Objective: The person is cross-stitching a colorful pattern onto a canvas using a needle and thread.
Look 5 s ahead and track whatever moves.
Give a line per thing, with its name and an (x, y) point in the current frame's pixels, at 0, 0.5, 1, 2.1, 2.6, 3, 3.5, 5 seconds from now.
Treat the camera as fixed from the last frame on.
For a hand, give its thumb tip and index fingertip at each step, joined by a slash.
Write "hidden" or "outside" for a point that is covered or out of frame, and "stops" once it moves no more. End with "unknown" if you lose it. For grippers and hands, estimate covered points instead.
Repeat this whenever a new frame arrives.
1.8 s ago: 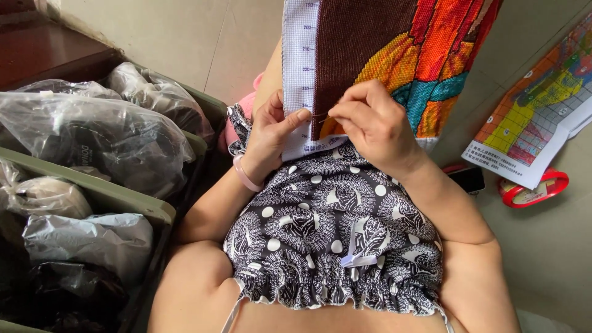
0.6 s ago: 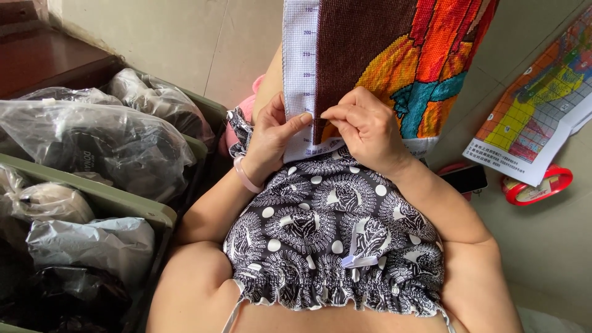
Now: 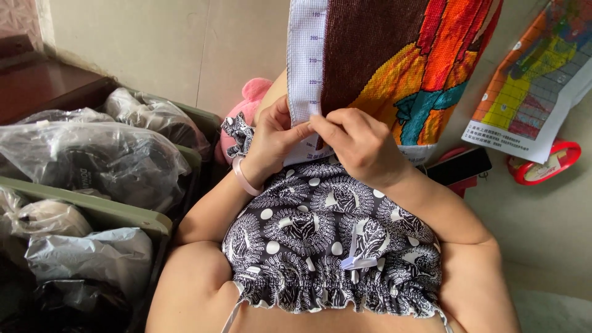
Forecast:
colorful cross-stitch canvas: (388, 72) (424, 74) (415, 70) (412, 61) (415, 62) (414, 64) (428, 68) (420, 66)
sewing needle with brown thread: (313, 117) (365, 109) (426, 115) (348, 94) (349, 98) (347, 101) (342, 95) (351, 97)
left hand: (319, 123)/(308, 108) (340, 112)/(322, 103) (345, 101)/(327, 92) (345, 95)/(328, 86) (347, 91)/(334, 84) (344, 93)/(334, 84) (348, 103)/(329, 97) (345, 95)/(332, 87)
right hand: (324, 120)/(310, 118) (389, 103)/(387, 108) (443, 111)/(431, 113) (368, 99)/(348, 88) (365, 100)/(356, 100) (364, 104)/(354, 101) (348, 99)/(343, 93) (369, 98)/(353, 92)

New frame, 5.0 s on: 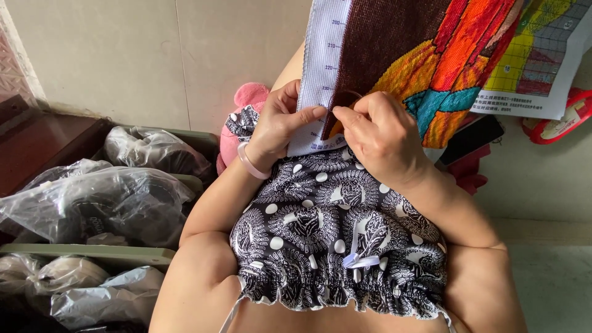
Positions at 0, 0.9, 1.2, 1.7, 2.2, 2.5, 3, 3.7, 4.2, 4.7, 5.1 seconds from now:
sewing needle with brown thread: (330, 111) (332, 112) (332, 113) (325, 108) (353, 110) (333, 109) (330, 110) (331, 110) (330, 111) (330, 111) (321, 108)
right hand: (349, 109)/(332, 106) (345, 111)/(339, 113) (342, 111)/(338, 112) (327, 104)/(322, 113) (362, 107)/(358, 108) (352, 109)/(341, 109) (355, 111)/(333, 107) (351, 111)/(334, 108) (347, 110)/(338, 112) (344, 108)/(336, 111) (330, 106)/(319, 108)

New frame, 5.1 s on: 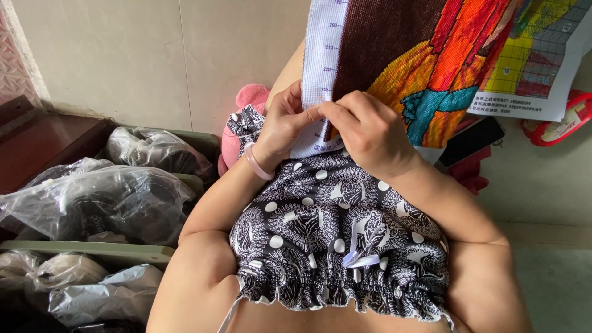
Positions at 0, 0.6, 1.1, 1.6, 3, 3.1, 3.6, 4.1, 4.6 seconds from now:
sewing needle with brown thread: (322, 106) (391, 63) (342, 111) (330, 104) (329, 107) (329, 107) (320, 101) (360, 87) (329, 104)
right hand: (330, 105)/(320, 107) (404, 57)/(409, 51) (351, 99)/(347, 106) (355, 102)/(339, 104) (348, 105)/(338, 109) (348, 105)/(338, 109) (330, 105)/(316, 98) (370, 95)/(372, 89) (350, 100)/(337, 105)

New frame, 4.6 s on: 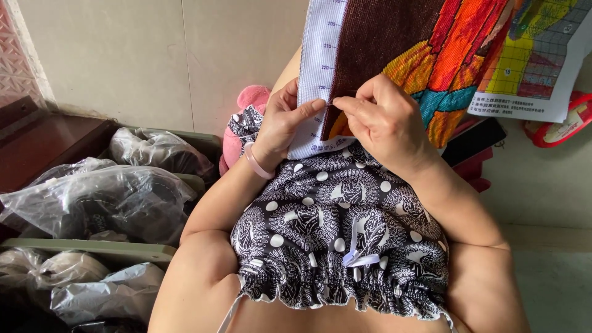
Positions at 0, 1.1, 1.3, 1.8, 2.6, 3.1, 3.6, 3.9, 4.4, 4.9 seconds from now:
colorful cross-stitch canvas: (396, 65) (397, 64) (397, 65) (396, 64) (394, 65) (404, 65) (410, 69) (405, 66) (399, 65) (399, 66)
sewing needle with brown thread: (329, 105) (330, 104) (330, 105) (331, 106) (328, 108) (329, 112) (337, 104) (384, 94) (332, 110) (330, 108)
left hand: (322, 101)/(317, 90) (324, 102)/(317, 93) (324, 101)/(317, 92) (325, 103)/(318, 94) (323, 103)/(313, 94) (325, 107)/(310, 102) (331, 109)/(319, 102) (326, 112)/(321, 96) (324, 105)/(313, 98) (325, 106)/(312, 97)
right hand: (351, 100)/(338, 105) (349, 103)/(335, 102) (352, 105)/(335, 103) (347, 100)/(338, 103) (345, 106)/(337, 109) (338, 108)/(335, 108) (345, 98)/(342, 103) (399, 96)/(397, 92) (349, 110)/(341, 111) (353, 105)/(337, 106)

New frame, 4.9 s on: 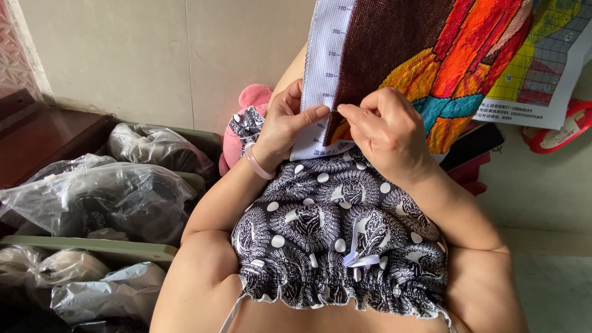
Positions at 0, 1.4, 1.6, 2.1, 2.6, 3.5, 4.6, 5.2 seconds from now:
sewing needle with brown thread: (334, 110) (332, 115) (323, 108) (357, 135) (335, 112) (335, 113) (344, 119) (334, 111)
right hand: (357, 107)/(341, 108) (343, 112)/(338, 114) (332, 108)/(320, 108) (367, 129)/(364, 132) (353, 111)/(342, 111) (353, 111)/(343, 116) (350, 121)/(349, 120) (356, 111)/(340, 110)

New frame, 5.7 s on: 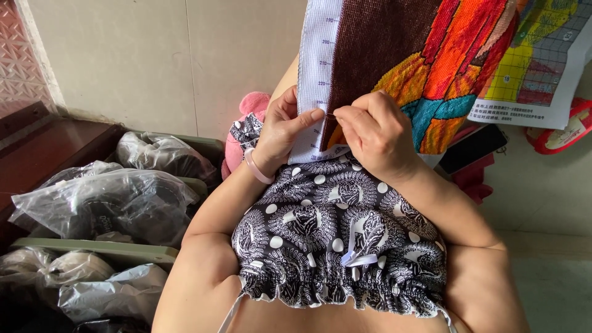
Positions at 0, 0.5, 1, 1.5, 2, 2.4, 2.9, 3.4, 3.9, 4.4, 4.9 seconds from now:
sewing needle with brown thread: (330, 115) (328, 115) (318, 115) (350, 101) (363, 93) (356, 87) (327, 112) (326, 113) (327, 113) (325, 114) (318, 109)
right hand: (346, 110)/(336, 113) (344, 113)/(335, 115) (329, 117)/(317, 115) (363, 95)/(363, 95) (379, 83)/(381, 79) (383, 82)/(385, 75) (346, 110)/(336, 114) (345, 111)/(332, 115) (343, 110)/(336, 115) (339, 113)/(333, 116) (319, 112)/(312, 117)

